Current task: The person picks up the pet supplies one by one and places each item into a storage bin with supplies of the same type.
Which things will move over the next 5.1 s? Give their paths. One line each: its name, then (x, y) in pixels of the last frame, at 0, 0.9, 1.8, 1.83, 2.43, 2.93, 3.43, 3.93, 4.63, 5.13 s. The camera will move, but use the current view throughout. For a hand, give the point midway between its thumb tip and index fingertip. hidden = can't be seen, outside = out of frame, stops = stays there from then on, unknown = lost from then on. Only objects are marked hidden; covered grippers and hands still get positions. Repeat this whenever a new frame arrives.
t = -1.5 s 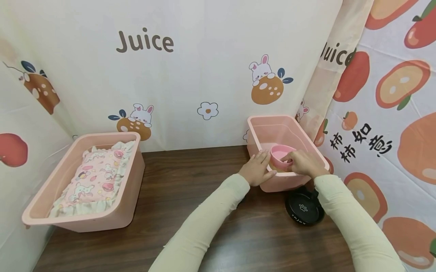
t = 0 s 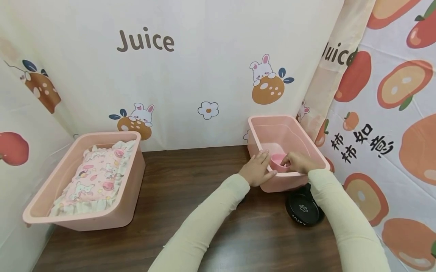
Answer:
right hand: (285, 171) (287, 172) (284, 173) (283, 173) (283, 172) (283, 171) (285, 162) (303, 175) (305, 214) (295, 221)

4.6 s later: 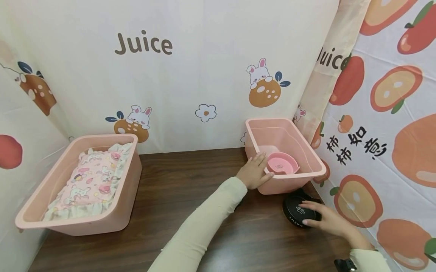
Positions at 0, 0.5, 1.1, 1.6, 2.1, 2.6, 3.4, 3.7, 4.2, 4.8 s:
black cat-ear pet bowl: (302, 209) (302, 209) (301, 210) (301, 209) (301, 209) (297, 213) (303, 213) (308, 205) (312, 179) (301, 159)
right hand: (302, 215) (293, 223) (293, 221) (293, 220) (293, 220) (291, 227) (294, 229) (300, 223) (304, 198) (296, 177)

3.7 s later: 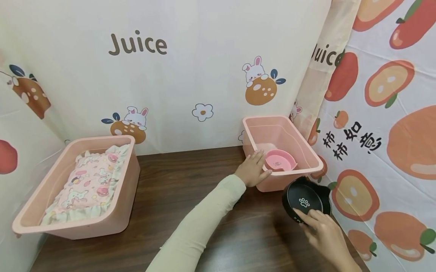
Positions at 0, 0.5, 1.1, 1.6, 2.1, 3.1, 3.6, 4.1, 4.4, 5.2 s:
black cat-ear pet bowl: (306, 200) (309, 175) (298, 156) (292, 146) (288, 146) (281, 153) (281, 151) (280, 153) stops
right hand: (299, 219) (302, 194) (294, 173) (288, 161) (284, 157) (278, 162) (277, 161) (277, 162) (278, 164) (276, 167)

